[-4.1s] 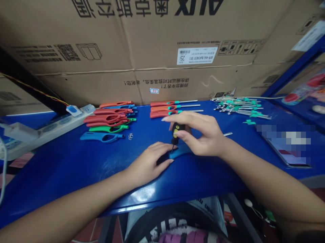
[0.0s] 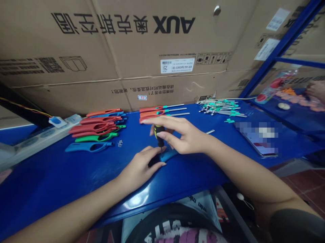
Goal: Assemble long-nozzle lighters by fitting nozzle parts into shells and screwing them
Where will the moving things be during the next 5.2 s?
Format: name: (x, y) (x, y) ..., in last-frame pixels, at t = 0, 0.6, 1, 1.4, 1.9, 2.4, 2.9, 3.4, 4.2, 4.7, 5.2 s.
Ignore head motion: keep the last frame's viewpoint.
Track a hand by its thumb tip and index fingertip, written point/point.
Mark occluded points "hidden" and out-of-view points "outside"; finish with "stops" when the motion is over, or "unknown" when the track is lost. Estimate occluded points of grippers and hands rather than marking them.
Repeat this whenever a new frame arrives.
black and yellow screwdriver: (160, 138) (176, 129) (214, 99) (207, 111) (206, 115) (204, 114) (205, 114) (203, 113) (198, 114) stops
blue long-nozzle lighter: (172, 153) (176, 150) (175, 149) (175, 149) (173, 146) (159, 103) (161, 106) stops
left hand: (164, 163)/(166, 152) (161, 163)/(164, 147) (163, 162)/(164, 146) (161, 158)/(163, 146) (153, 152)/(159, 145) (147, 108)/(151, 103) (147, 109)/(152, 107) (148, 108)/(150, 104) (112, 113)/(106, 117) (103, 131)/(98, 125) (102, 128)/(97, 130)
right hand: (159, 137)/(144, 129) (166, 120)/(173, 118) (207, 98)/(210, 100) (203, 114)/(201, 113) (201, 121)/(198, 118) (199, 121)/(198, 118) (199, 121)/(198, 118) (198, 118)/(195, 115) (193, 112)/(187, 110) (191, 114)/(186, 113) (190, 115)/(185, 114)

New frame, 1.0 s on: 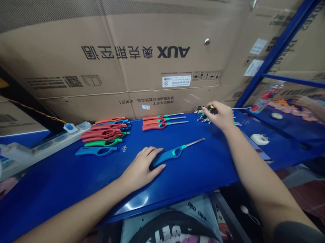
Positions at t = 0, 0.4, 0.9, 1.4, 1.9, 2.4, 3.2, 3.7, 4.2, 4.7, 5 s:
black and yellow screwdriver: (207, 110) (203, 120) (202, 123) (201, 122) (201, 123) (200, 121) (194, 122) stops
blue long-nozzle lighter: (174, 153) (175, 153) (173, 151) (160, 112) (162, 115) stops
red lighter shell half: hidden hidden hidden hidden hidden hidden hidden hidden (101, 136) (162, 153) (169, 153)
red lighter shell half: hidden hidden hidden hidden hidden hidden hidden hidden (101, 134) (162, 151) (169, 151)
left hand: (164, 165)/(165, 151) (162, 162)/(163, 151) (155, 156)/(160, 151) (150, 116)/(153, 112) (150, 117)/(154, 115) (151, 117)/(152, 113) (119, 121)/(113, 124) (111, 136)/(107, 131) (110, 134)/(106, 136) (168, 159)/(168, 156) (175, 160)/(171, 148)
right hand: (203, 109)/(205, 110) (200, 122)/(199, 121) (199, 129)/(196, 126) (198, 129)/(196, 126) (198, 129)/(196, 126) (196, 125)/(194, 123) (191, 121)/(186, 119) (189, 123)/(184, 121) (188, 123)/(184, 122) (179, 131)/(174, 130) (177, 137)/(173, 138)

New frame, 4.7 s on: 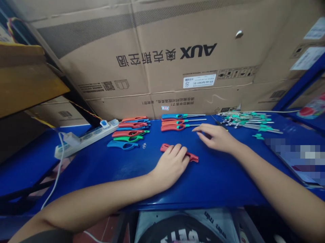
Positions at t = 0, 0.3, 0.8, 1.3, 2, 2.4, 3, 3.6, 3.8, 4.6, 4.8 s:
red lighter shell half: (179, 154) (187, 155) (182, 153) (179, 151) (180, 150) (179, 148) (180, 148) (182, 145) stops
red lighter shell half: (179, 152) (187, 153) (183, 152) (181, 150) (189, 169) (189, 165) (186, 161) (185, 159) stops
left hand: (186, 160)/(185, 157) (193, 163)/(189, 150) (172, 157)/(173, 145) (171, 156)/(172, 145) (171, 156)/(170, 148) (177, 163)/(175, 153) (173, 160)/(176, 159) (175, 166)/(181, 156) (175, 164)/(179, 157) (173, 162)/(178, 157) (173, 162)/(178, 157)
right hand: (199, 134)/(193, 132) (196, 140)/(191, 140) (191, 158)/(192, 157) (190, 153)/(192, 153) (193, 159)/(200, 159) (193, 154)/(201, 155) (192, 154)/(193, 154) (232, 119)/(228, 116) (249, 121)/(248, 117) (248, 124)/(248, 117) (247, 123)/(247, 116)

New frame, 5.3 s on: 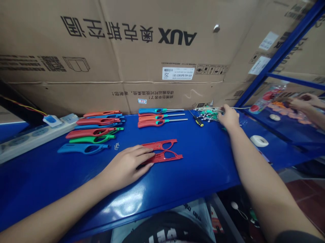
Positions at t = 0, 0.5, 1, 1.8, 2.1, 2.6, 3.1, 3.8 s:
metal nozzle with wires: hidden hidden (223, 109) (205, 118) (216, 123) (214, 128) (207, 117) (176, 135)
left hand: (151, 163)/(157, 157) (151, 163)/(157, 157) (150, 163)/(156, 157) (151, 161)/(155, 156) (161, 155)/(166, 148) (188, 134)/(188, 129) (183, 120)/(181, 123) (142, 133)/(138, 145)
right hand: (219, 113)/(218, 111) (211, 115)/(207, 110) (217, 107)/(216, 107) (197, 120)/(198, 121) (210, 122)/(205, 120) (218, 130)/(212, 128) (208, 122)/(207, 121) (177, 138)/(174, 136)

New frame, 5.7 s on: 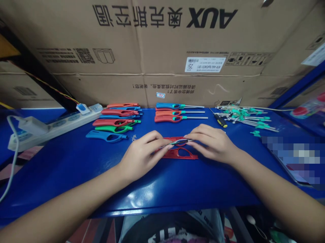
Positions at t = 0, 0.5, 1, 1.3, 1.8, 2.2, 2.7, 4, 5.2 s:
metal nozzle with wires: (190, 140) (185, 145) (186, 147) (184, 151) (180, 153) (182, 148) (183, 151) (197, 141) (195, 153)
left hand: (168, 147)/(174, 144) (172, 153)/(177, 148) (171, 149)/(173, 153) (175, 154)/(177, 156) (177, 149)/(171, 163) (175, 153)/(178, 148) (177, 152)/(178, 153) (170, 145)/(175, 141) (172, 151)/(178, 149)
right hand: (191, 144)/(185, 139) (188, 148)/(181, 144) (188, 148)/(182, 144) (182, 156)/(180, 151) (181, 157)/(178, 153) (184, 154)/(179, 148) (184, 155)/(181, 151) (193, 146)/(196, 144) (198, 153)/(195, 158)

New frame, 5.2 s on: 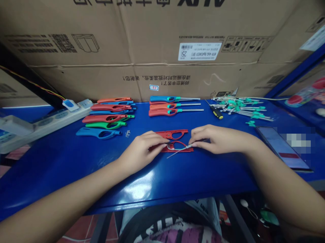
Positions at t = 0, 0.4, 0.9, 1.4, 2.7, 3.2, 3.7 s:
right hand: (193, 146)/(190, 151) (197, 148)/(197, 149) (199, 145)/(199, 149) (199, 143)/(201, 147) (195, 144)/(199, 150) stops

